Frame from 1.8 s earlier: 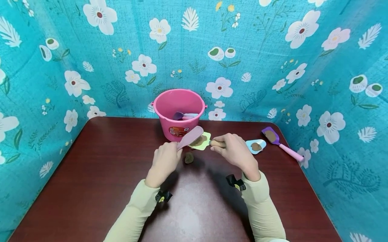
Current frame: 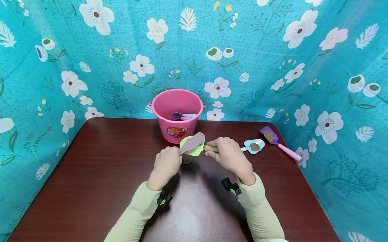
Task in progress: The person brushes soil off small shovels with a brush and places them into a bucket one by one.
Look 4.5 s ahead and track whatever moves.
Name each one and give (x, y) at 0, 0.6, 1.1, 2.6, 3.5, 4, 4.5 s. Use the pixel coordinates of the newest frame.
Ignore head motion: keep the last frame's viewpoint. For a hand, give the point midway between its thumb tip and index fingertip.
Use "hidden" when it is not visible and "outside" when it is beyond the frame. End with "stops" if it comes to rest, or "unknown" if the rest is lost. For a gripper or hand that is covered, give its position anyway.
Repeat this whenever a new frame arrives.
pink brush: (187, 147) (179, 139) (194, 147) (183, 141) (176, 139) (190, 147) (173, 137)
light green shovel with wooden handle: (202, 147) (204, 145) (208, 144) (205, 143) (208, 141) (205, 143) (209, 138)
left hand: (182, 157) (176, 152) (189, 158) (180, 153) (173, 150) (185, 158) (171, 149)
right hand: (209, 153) (211, 152) (212, 147) (213, 151) (214, 147) (210, 149) (216, 143)

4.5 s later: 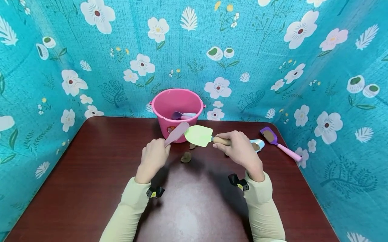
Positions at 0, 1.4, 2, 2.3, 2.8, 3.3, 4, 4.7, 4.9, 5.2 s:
pink brush: (173, 136) (162, 131) (162, 130) (164, 131) (190, 144) (182, 140) (184, 139) (176, 136) (185, 140) (184, 144)
light green shovel with wooden handle: (210, 138) (209, 139) (207, 137) (206, 138) (203, 142) (205, 141) (205, 142) (213, 140) (209, 142) (207, 145)
left hand: (171, 149) (161, 145) (162, 144) (165, 144) (186, 154) (177, 150) (181, 149) (175, 146) (183, 151) (181, 154)

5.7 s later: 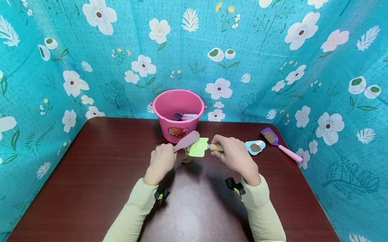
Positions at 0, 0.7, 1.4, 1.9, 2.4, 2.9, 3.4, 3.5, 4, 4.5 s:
pink brush: (182, 144) (176, 139) (182, 141) (171, 135) (188, 143) (177, 138) (187, 141) (191, 144) (185, 141) (176, 139)
light green shovel with wooden handle: (206, 147) (211, 145) (213, 143) (213, 142) (208, 143) (212, 141) (208, 141) (208, 141) (213, 140) (218, 128)
left hand: (177, 154) (174, 150) (178, 151) (171, 146) (187, 153) (175, 149) (184, 152) (187, 154) (182, 153) (174, 151)
right hand: (215, 151) (219, 150) (221, 148) (221, 146) (216, 148) (220, 146) (216, 148) (217, 148) (220, 146) (224, 135)

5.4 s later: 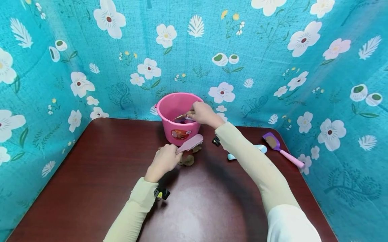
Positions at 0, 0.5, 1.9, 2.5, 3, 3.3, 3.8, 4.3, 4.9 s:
pink brush: (186, 146) (187, 147) (187, 147) (188, 146) (186, 145) (186, 145) (184, 144) (186, 144) (194, 151)
light blue shovel: (234, 156) (234, 156) (234, 156) (249, 152) (245, 146) (244, 145) (236, 144) (218, 149) (209, 152)
left hand: (182, 156) (183, 157) (183, 157) (184, 156) (184, 156) (183, 156) (183, 155) (183, 156) (190, 161)
right hand: (192, 117) (187, 120) (226, 125) (241, 155) (248, 157) (250, 155) (243, 149) (227, 155) (218, 158)

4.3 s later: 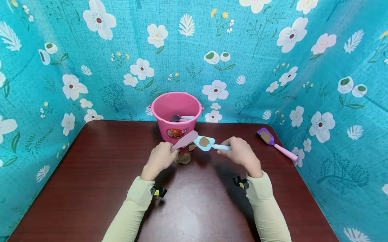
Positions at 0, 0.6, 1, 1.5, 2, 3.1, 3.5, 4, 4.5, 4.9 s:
pink brush: (181, 143) (189, 149) (189, 148) (178, 140) (193, 149) (182, 144) (184, 145) (195, 152) (191, 150) (187, 148)
light blue shovel: (213, 146) (205, 149) (207, 148) (211, 146) (209, 147) (207, 149) (211, 147) (213, 148) (211, 148) (208, 148)
left hand: (179, 154) (185, 159) (183, 158) (175, 151) (189, 160) (177, 154) (180, 156) (191, 163) (187, 159) (181, 157)
right hand: (222, 151) (212, 155) (215, 154) (219, 152) (218, 152) (217, 154) (220, 152) (221, 153) (219, 152) (216, 152)

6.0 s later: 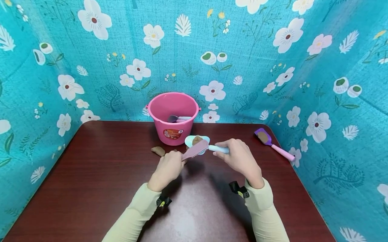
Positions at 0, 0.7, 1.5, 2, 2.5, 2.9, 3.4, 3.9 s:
pink brush: (190, 153) (184, 149) (190, 149) (187, 149) (171, 140) (183, 145) (189, 150) (181, 145)
left hand: (186, 163) (177, 158) (185, 159) (181, 160) (168, 151) (180, 156) (185, 160) (176, 155)

